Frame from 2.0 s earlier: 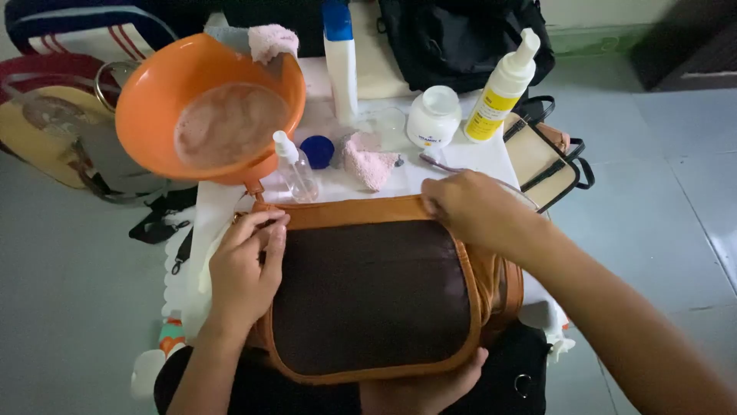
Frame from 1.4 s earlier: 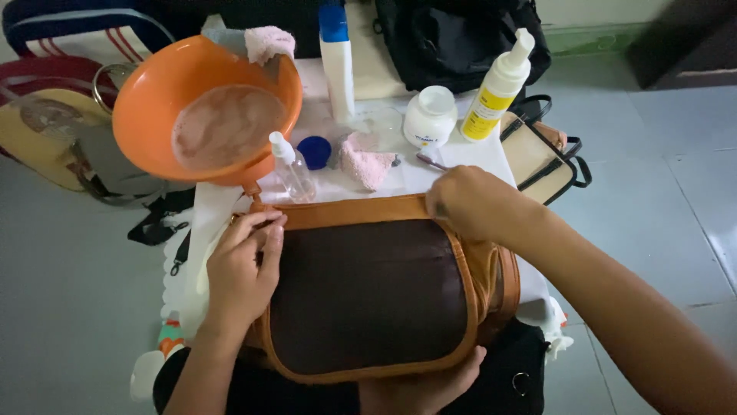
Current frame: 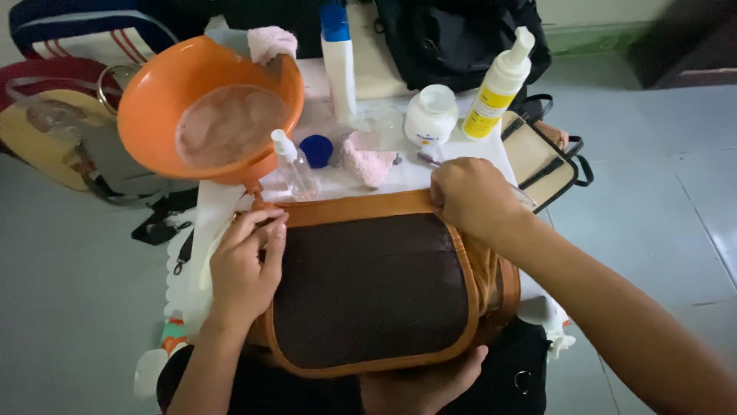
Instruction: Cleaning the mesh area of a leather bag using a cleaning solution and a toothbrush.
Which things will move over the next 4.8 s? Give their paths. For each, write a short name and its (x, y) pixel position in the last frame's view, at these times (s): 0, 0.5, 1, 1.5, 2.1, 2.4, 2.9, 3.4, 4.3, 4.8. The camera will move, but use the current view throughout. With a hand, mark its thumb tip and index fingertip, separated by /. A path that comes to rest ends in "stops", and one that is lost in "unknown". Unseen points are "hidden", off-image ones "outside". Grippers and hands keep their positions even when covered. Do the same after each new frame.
small gray cloth: (438, 196) (453, 197) (446, 195) (441, 193) (516, 195) (495, 195) (493, 204) (482, 192) (474, 199) (490, 203)
left hand: (282, 224)/(291, 216) (281, 224)/(291, 218) (280, 224)/(290, 216) (280, 226)/(289, 216) (282, 226)/(287, 215) (285, 227)/(290, 216) (321, 246)/(304, 223) (447, 185)/(441, 179) stops
right hand: (431, 206)/(445, 197) (437, 201)/(435, 198) (431, 184)/(445, 188) (431, 191)/(447, 184) (494, 188)/(496, 177) (480, 186)/(479, 175) (478, 208)/(476, 198) (475, 188)/(474, 183) (472, 193)/(465, 193) (488, 200)/(481, 194)

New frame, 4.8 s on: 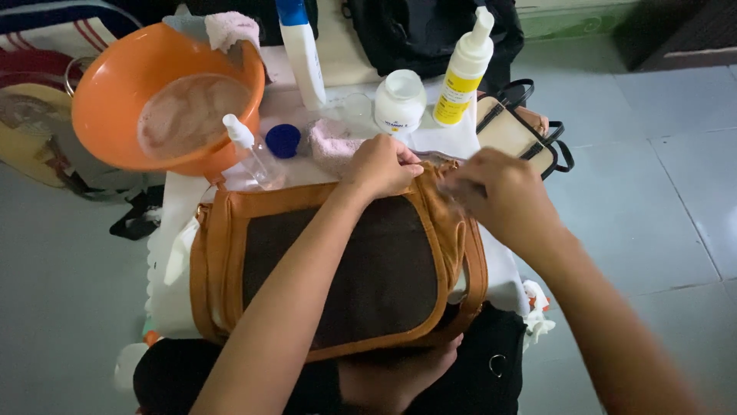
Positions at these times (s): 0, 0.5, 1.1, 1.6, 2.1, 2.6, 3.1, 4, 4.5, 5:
small gray cloth: (458, 191) (449, 219) (441, 206) (507, 183) (467, 242) (432, 179) (450, 166) (436, 200) (442, 191) (445, 195)
right hand: (456, 189)/(449, 183) (443, 231)/(444, 224) (446, 220)/(436, 216) (488, 182)/(487, 156) (467, 253)/(449, 241) (442, 192)/(431, 186) (441, 170)/(441, 155) (436, 209)/(437, 203) (450, 211)/(439, 192) (445, 210)/(439, 194)

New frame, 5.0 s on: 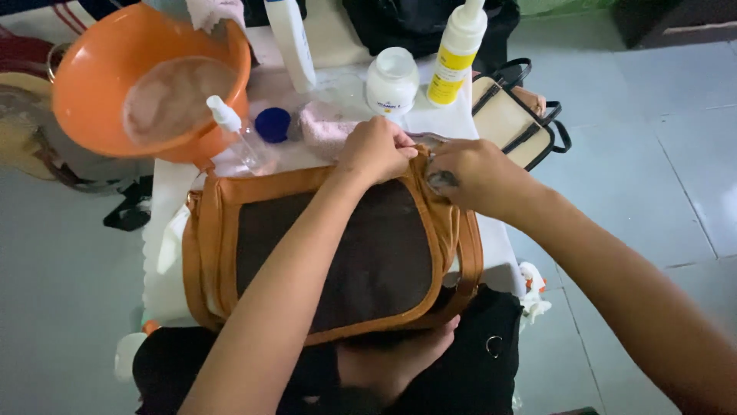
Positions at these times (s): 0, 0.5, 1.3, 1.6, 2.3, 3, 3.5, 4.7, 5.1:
small gray cloth: (441, 179) (443, 183) (445, 182) (457, 182) (438, 178) (442, 170) (437, 167) (443, 173) (443, 168)
right hand: (442, 194)/(435, 177) (440, 197)/(437, 183) (442, 201)/(436, 179) (458, 174)/(450, 170) (446, 186)/(433, 177) (441, 181)/(434, 167) (443, 172)/(437, 161) (449, 190)/(443, 174) (442, 176)/(440, 161)

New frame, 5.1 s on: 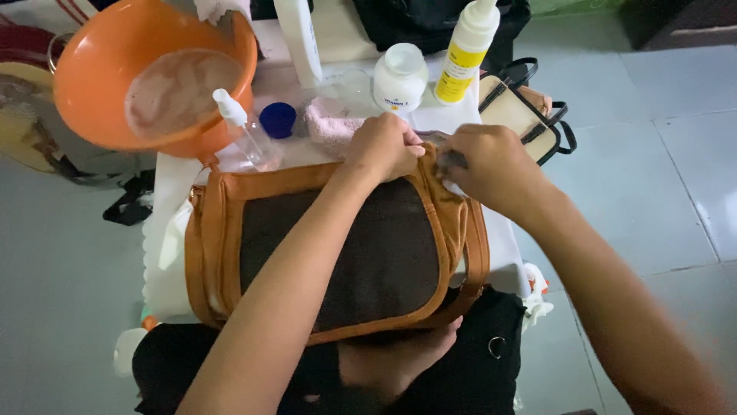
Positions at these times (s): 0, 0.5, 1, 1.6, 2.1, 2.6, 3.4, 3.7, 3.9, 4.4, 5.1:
small gray cloth: (451, 166) (443, 168) (459, 183) (516, 158) (434, 146) (478, 164) (486, 213) (428, 154) (428, 164) (424, 160) (422, 175)
left hand: (420, 153)/(419, 146) (417, 149)/(417, 143) (415, 152)/(416, 147) (414, 152)/(412, 154) (412, 151)/(413, 149) (416, 154)/(413, 148) (416, 151)/(412, 152) (410, 150)/(413, 145) (412, 150)/(415, 146) (404, 148)/(412, 145) (406, 151)/(414, 146)
right hand: (450, 174)/(449, 159) (447, 178)/(444, 165) (466, 194)/(455, 184) (504, 161)/(498, 158) (444, 153)/(426, 137) (484, 169)/(477, 152) (496, 216)/(476, 202) (438, 154)/(424, 142) (428, 184)/(418, 183) (425, 163)/(414, 148) (431, 187)/(418, 174)

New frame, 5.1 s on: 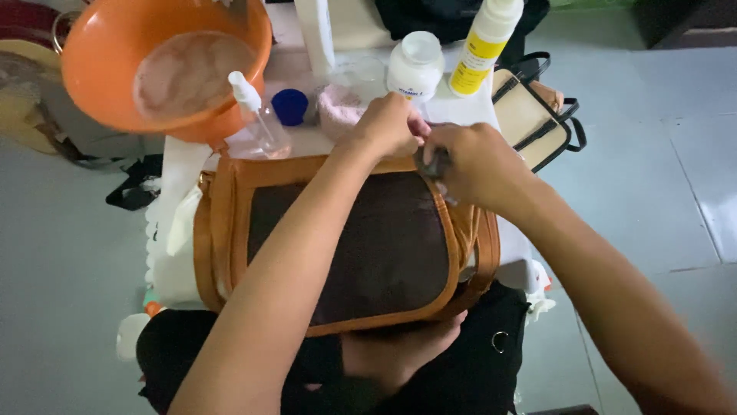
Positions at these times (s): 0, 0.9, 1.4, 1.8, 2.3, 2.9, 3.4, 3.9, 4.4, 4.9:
tan leather bag with dark mesh panel: (348, 241) (349, 242) (349, 245) (348, 246) (349, 239) (357, 237) (354, 235) (364, 234) stops
small gray cloth: (435, 167) (425, 160) (433, 171) (425, 154) (483, 133) (373, 151) (268, 179) (360, 153) (345, 156) (295, 163)
left hand: (418, 143)/(426, 138) (412, 143)/(427, 136) (413, 146)/(425, 140) (409, 139)/(423, 139) (363, 142)/(382, 133) (213, 190)/(212, 176) (212, 192)/(213, 178) (225, 193)/(223, 176) stops
right hand: (444, 180)/(432, 166) (431, 165)/(421, 163) (448, 182)/(431, 167) (447, 159)/(431, 140) (496, 129)/(487, 104) (379, 164)/(370, 151) (286, 186)/(273, 189) (379, 174)/(355, 158) (370, 186)/(336, 171) (306, 196)/(276, 186)

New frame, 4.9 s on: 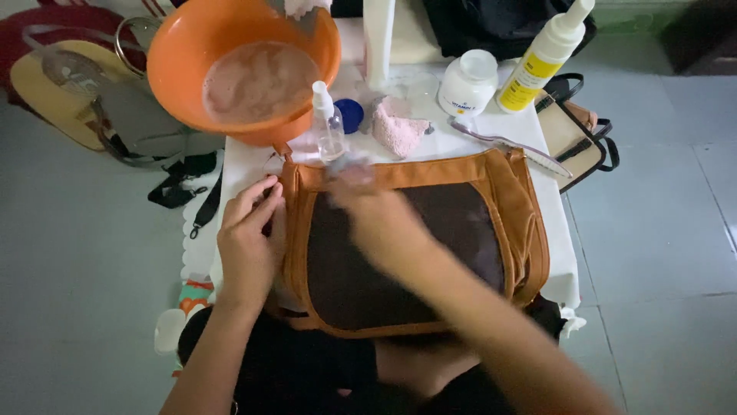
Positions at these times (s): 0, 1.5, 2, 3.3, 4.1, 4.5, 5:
small gray cloth: (348, 171) (350, 253) (495, 229) (475, 179) (522, 335) (546, 326) (522, 278)
left hand: (284, 199)/(282, 181) (280, 204)/(282, 186) (280, 206)/(281, 185) (278, 197)/(279, 181) (277, 205)/(278, 186) (400, 332)/(403, 328) (509, 310)/(494, 288)
right hand: (356, 204)/(327, 192) (351, 310)/(339, 280) (504, 279)/(485, 242) (499, 200)/(469, 188) (549, 356)/(511, 332) (550, 315)/(536, 298) (507, 273)/(517, 260)

